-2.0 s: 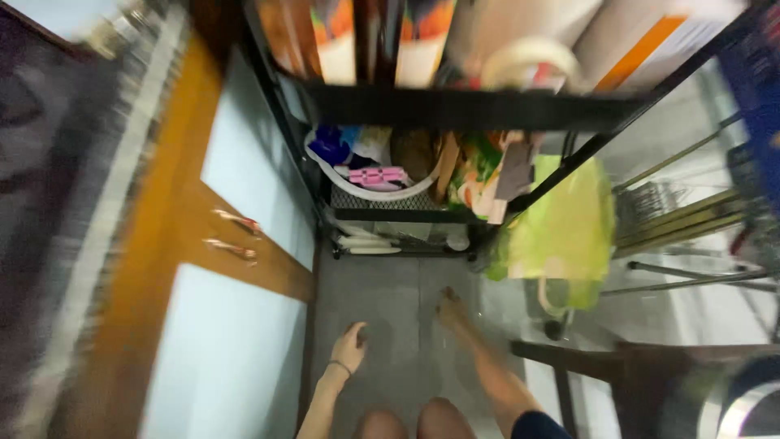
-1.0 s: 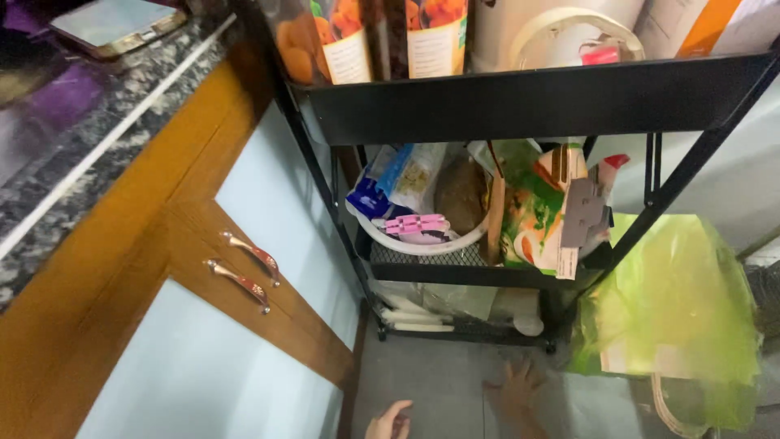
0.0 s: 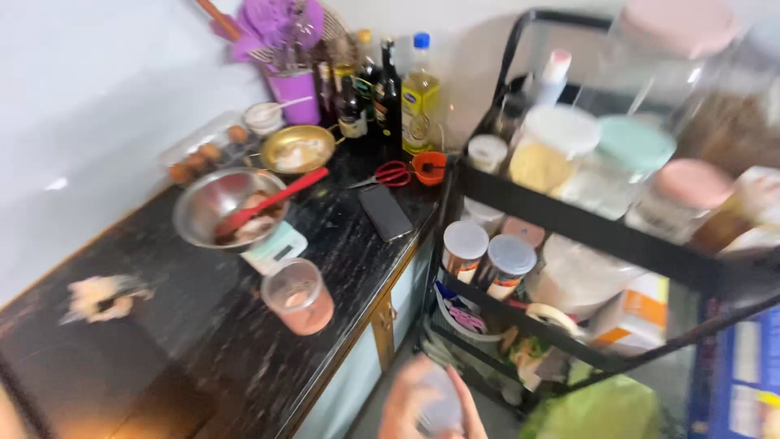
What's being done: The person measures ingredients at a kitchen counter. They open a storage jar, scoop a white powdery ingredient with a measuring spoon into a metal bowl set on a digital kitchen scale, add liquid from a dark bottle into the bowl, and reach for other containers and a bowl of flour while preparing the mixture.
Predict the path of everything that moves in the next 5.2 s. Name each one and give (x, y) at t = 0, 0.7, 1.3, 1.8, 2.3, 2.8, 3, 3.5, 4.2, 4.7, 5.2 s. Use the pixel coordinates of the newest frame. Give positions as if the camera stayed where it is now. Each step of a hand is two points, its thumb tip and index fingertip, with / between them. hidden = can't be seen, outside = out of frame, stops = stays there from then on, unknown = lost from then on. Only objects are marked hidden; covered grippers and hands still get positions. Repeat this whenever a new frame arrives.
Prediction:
translucent round plastic lid: (436, 400) (245, 340) (239, 326) (249, 215) (300, 175) (386, 89) (407, 82) outside outside (506, 65) (500, 102)
clear jar of pink salt: (300, 300) (256, 359) (268, 340) (280, 252) (348, 243) (402, 175) (438, 182) (590, 111) outside (503, 109) (484, 127)
left hand: (451, 417)/(431, 395) (274, 344)/(229, 305) (267, 328)/(233, 299) (277, 211)/(243, 192) (318, 194)/(333, 135) (417, 103)/(418, 56) (434, 97)/(465, 46) outside outside (525, 78)/(514, 26) (479, 58)/(475, 32)
right hand: (437, 434)/(444, 376) (230, 381)/(257, 313) (286, 369)/(268, 296) (270, 285)/(283, 199) (362, 274)/(319, 212) (386, 221)/(407, 138) (440, 224)/(416, 129) (553, 48)/(476, 113) (756, 64)/outside outside (721, 106)/outside

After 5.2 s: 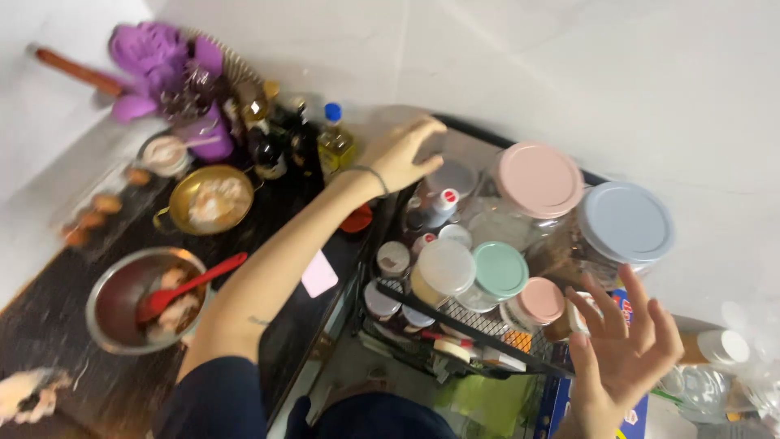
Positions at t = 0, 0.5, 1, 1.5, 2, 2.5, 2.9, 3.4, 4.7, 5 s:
left hand: (439, 160)/(440, 131) (151, 271)/(152, 264) (134, 355)/(109, 333) (79, 380)/(106, 335) (211, 387)/(194, 381) (195, 401)/(197, 391) outside (126, 380)/(132, 361) (41, 417)/outside (79, 390)/(81, 409)
right hand: (571, 327)/(646, 302) (376, 275)/(363, 288) (231, 304)/(212, 301) outside (321, 337)/(307, 310) (282, 322)/(298, 286) (276, 328)/(284, 279) (321, 296)/(302, 300) (305, 299)/(313, 315) (306, 287)/(314, 304)

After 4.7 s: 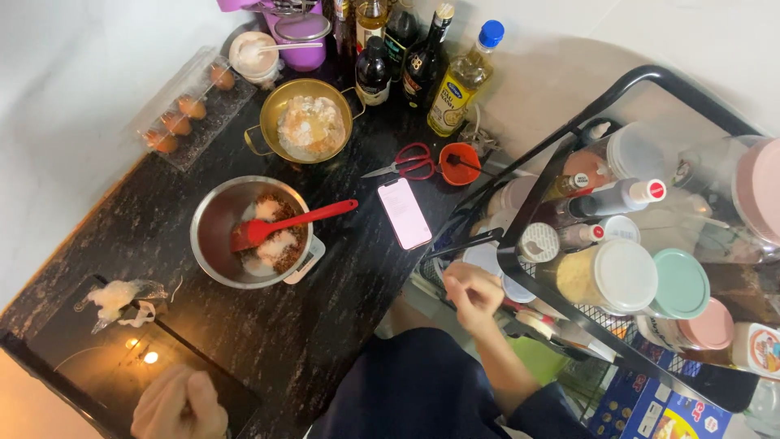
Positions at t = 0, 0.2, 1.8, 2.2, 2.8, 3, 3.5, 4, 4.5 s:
metal measuring spoon: hidden hidden hidden hidden hidden (464, 129) (469, 117) (425, 187) (293, 278)
left hand: (190, 364)/(200, 389) (221, 340)/(221, 356) unknown
right hand: (451, 278)/(454, 295) (442, 259)/(449, 279) (458, 132)/(456, 130) (478, 144)/(476, 143) (465, 144)/(452, 156) (461, 133)/(452, 135) (478, 123)/(469, 127) (421, 229)/(410, 243) (321, 323)/(312, 326)

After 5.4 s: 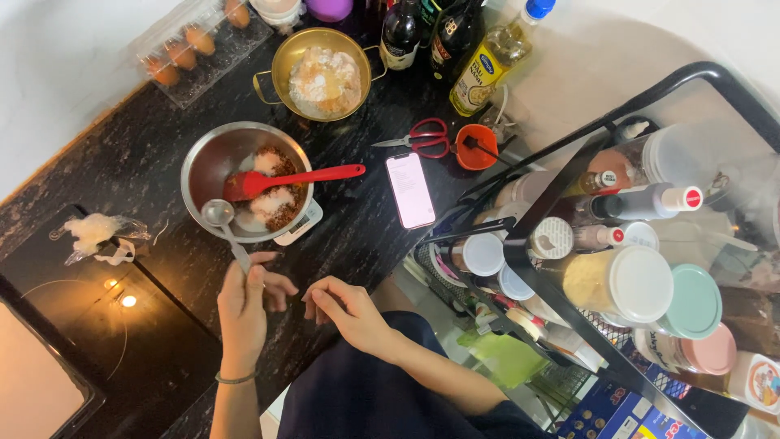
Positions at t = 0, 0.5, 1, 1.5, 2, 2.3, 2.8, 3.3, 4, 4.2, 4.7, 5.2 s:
metal measuring spoon: (229, 233) (228, 218) (292, 239) (300, 238) (312, 238) (317, 238) (337, 232) (336, 222) (435, 216) (445, 234) (463, 270) (498, 226)
small dark bottle with white label: (399, 39) (399, 39) (399, 39) (399, 39) (399, 39) (399, 39) (399, 39) (399, 39) (399, 39) (399, 39) (413, 63) (430, 84)
small bottle cap: (406, 7) (406, 7) (406, 7) (406, 7) (406, 7) (406, 7) (406, 7) (406, 7) (406, 7) (406, 7) (415, 28) (425, 52)
left hand: (257, 265)/(274, 252) (228, 256)/(257, 251) (306, 263)/(325, 266) (311, 267)/(329, 252) (314, 272)/(338, 257) (318, 278)/(342, 263) (324, 271)/(348, 262) (327, 264)/(351, 258) (375, 116)/(382, 96) (415, 53)/(418, 10) (425, 45)/(404, 25) (436, 70)/(414, 47)
right hand: (316, 291)/(307, 300) (316, 293)/(307, 304) (322, 286)/(315, 297) (337, 280)/(327, 289) (341, 293)/(323, 294) (342, 295)/(321, 289) (337, 296)/(325, 303) (342, 285)/(323, 290) (454, 251)/(429, 250) (468, 272)/(439, 271) (475, 314)/(458, 300) (489, 272)/(475, 259)

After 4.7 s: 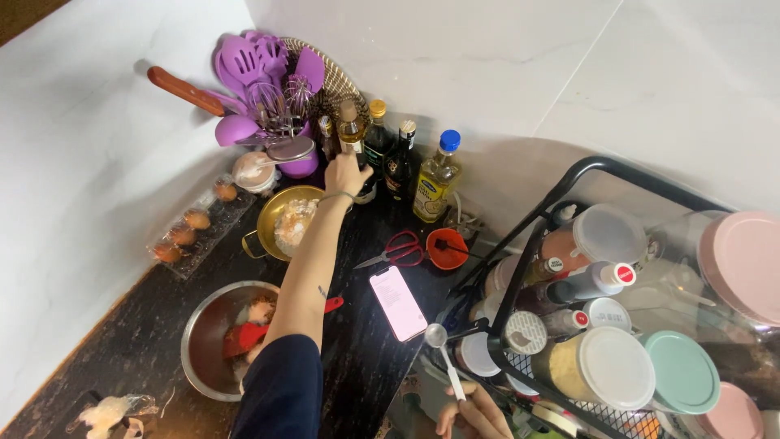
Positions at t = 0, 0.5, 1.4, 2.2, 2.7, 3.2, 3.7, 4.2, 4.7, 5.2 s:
metal measuring spoon: (446, 359) (460, 312) (292, 387) (273, 397) (308, 378) (329, 343) (297, 337) (275, 338) stops
small dark bottle with white label: (363, 183) (366, 209) (310, 436) outside outside outside (244, 433) (219, 400) (220, 389) (220, 387)
small bottle cap: (349, 168) (356, 188) hidden hidden hidden hidden hidden hidden hidden outside
left hand: (370, 167)/(350, 156) (370, 196)/(348, 183) outside/(291, 435) outside outside outside (280, 426)/(225, 418) (248, 417)/(198, 387) (241, 415)/(194, 378) (235, 417)/(194, 377)
right hand: (467, 403)/(448, 390) (463, 358)/(448, 347) outside/(292, 415) outside/(275, 417) (330, 422)/(308, 399) (355, 350)/(348, 350) (326, 337)/(318, 338) (305, 335)/(296, 340) stops

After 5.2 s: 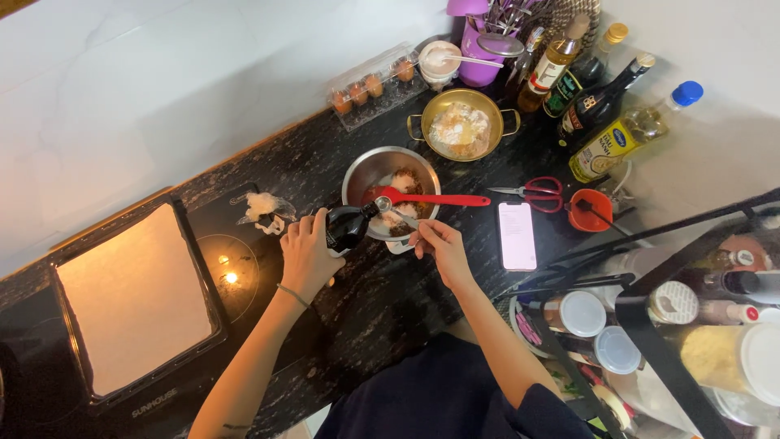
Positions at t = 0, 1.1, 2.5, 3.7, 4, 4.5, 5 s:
metal measuring spoon: (401, 215) (400, 216) (416, 208) (414, 207) (417, 209) (406, 213) (405, 213)
right hand: (424, 223)/(413, 225) (426, 221)/(414, 225) (439, 215)/(429, 215) (439, 214)/(428, 216) (438, 223)/(433, 214) (429, 220)/(418, 225) (429, 221)/(416, 229)

